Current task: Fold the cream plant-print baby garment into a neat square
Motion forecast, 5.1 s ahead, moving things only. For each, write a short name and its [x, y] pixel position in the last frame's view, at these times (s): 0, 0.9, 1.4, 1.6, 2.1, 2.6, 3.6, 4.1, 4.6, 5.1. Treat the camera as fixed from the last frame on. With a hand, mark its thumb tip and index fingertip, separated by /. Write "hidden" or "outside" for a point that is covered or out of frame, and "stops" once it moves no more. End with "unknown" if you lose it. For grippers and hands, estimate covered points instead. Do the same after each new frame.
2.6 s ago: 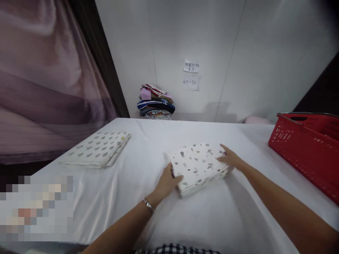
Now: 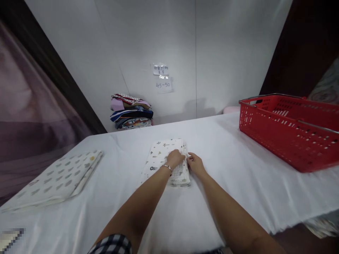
left hand: [183, 157]/[180, 157] [181, 150]/[181, 152] [180, 150]/[181, 153] [179, 148]/[180, 152] [163, 140]/[160, 143] [163, 141]/[160, 142] [180, 149]/[180, 145] [181, 151]/[181, 147] [181, 152]/[182, 149] [182, 156]/[182, 151]

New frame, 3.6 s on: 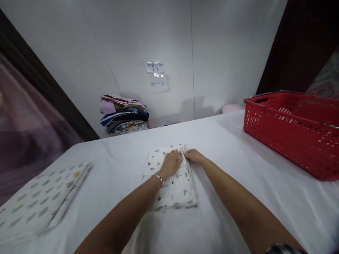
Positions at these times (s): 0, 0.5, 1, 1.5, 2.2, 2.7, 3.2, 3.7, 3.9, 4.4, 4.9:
left hand: [181, 158]/[181, 152] [182, 160]/[182, 154] [182, 162]/[183, 157] [184, 166]/[183, 160] [182, 162]/[183, 158] [181, 156]/[181, 152] [180, 150]/[180, 146] [181, 144]/[180, 146] stops
right hand: [185, 157]/[187, 157] [186, 161]/[189, 160] [186, 169]/[191, 168] [188, 169]/[192, 169] [182, 153]/[184, 153] [184, 149]/[185, 150] [184, 149]/[184, 150] [184, 148]/[186, 146] stops

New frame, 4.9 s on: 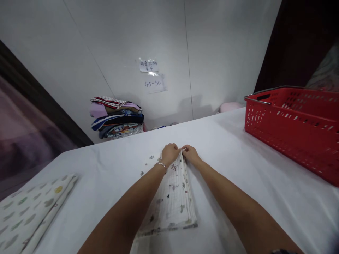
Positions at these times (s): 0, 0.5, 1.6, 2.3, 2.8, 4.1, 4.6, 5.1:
left hand: [180, 149]/[178, 150] [177, 150]/[177, 151] [178, 156]/[179, 152] [178, 151]/[178, 154] [178, 149]/[180, 151] [181, 161]/[179, 165] stops
right hand: [183, 152]/[181, 150] [182, 152]/[181, 151] [183, 150]/[181, 149] [183, 151]/[181, 151] [183, 151]/[181, 151] [185, 160]/[185, 161] stops

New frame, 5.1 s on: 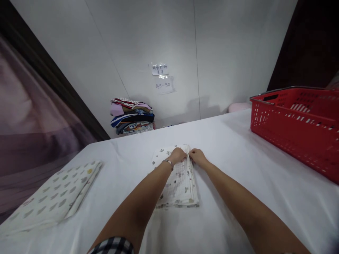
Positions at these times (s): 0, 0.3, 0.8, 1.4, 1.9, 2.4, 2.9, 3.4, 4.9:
cream plant-print baby garment: [172, 173] [172, 173] [172, 173] [172, 174] [173, 174] [168, 177] stops
left hand: [186, 157]/[186, 159] [186, 155]/[187, 159] [186, 158]/[190, 160] [168, 150]/[168, 146] [163, 154]/[160, 149] [177, 203]/[177, 192] [189, 199]/[191, 195] [192, 200]/[192, 193] [190, 198]/[192, 199]
right hand: [190, 154]/[190, 156] [190, 154]/[190, 156] [190, 149]/[189, 152] [191, 148]/[189, 149] [191, 150]/[190, 151] [202, 178]/[201, 175] [202, 201]/[200, 201] stops

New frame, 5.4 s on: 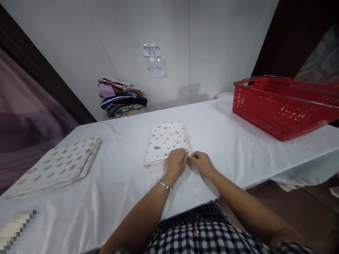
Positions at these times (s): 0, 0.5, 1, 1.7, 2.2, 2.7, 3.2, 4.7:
left hand: [186, 154]/[188, 153] [186, 155]/[188, 155] [186, 155]/[188, 156] [186, 155]/[187, 156] [185, 153]/[186, 150] [185, 154]/[187, 150] [186, 154]/[187, 151] [179, 161]/[181, 154]
right hand: [190, 157]/[191, 159] [189, 155]/[191, 158] [189, 155]/[192, 158] [190, 155]/[192, 158] [195, 152]/[195, 155] [191, 156]/[192, 160] [191, 156]/[192, 157] [188, 152]/[190, 148]

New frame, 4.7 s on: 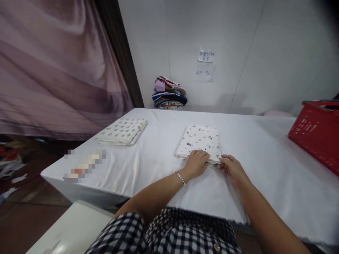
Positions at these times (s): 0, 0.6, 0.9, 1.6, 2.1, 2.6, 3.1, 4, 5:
left hand: [207, 163]/[211, 158] [182, 157]/[183, 150] [184, 153]/[183, 147] [200, 156]/[199, 143] [192, 157]/[193, 145] [180, 150]/[183, 144] [179, 154]/[182, 149] [204, 161]/[205, 150] [189, 143]/[185, 138]
right hand: [218, 158]/[222, 156] [217, 152]/[220, 150] [217, 149]/[221, 148] [218, 145]/[221, 144] [220, 141]/[223, 141] [216, 149]/[218, 147] [214, 160]/[217, 157] [215, 161]/[219, 166] [203, 149]/[206, 143]

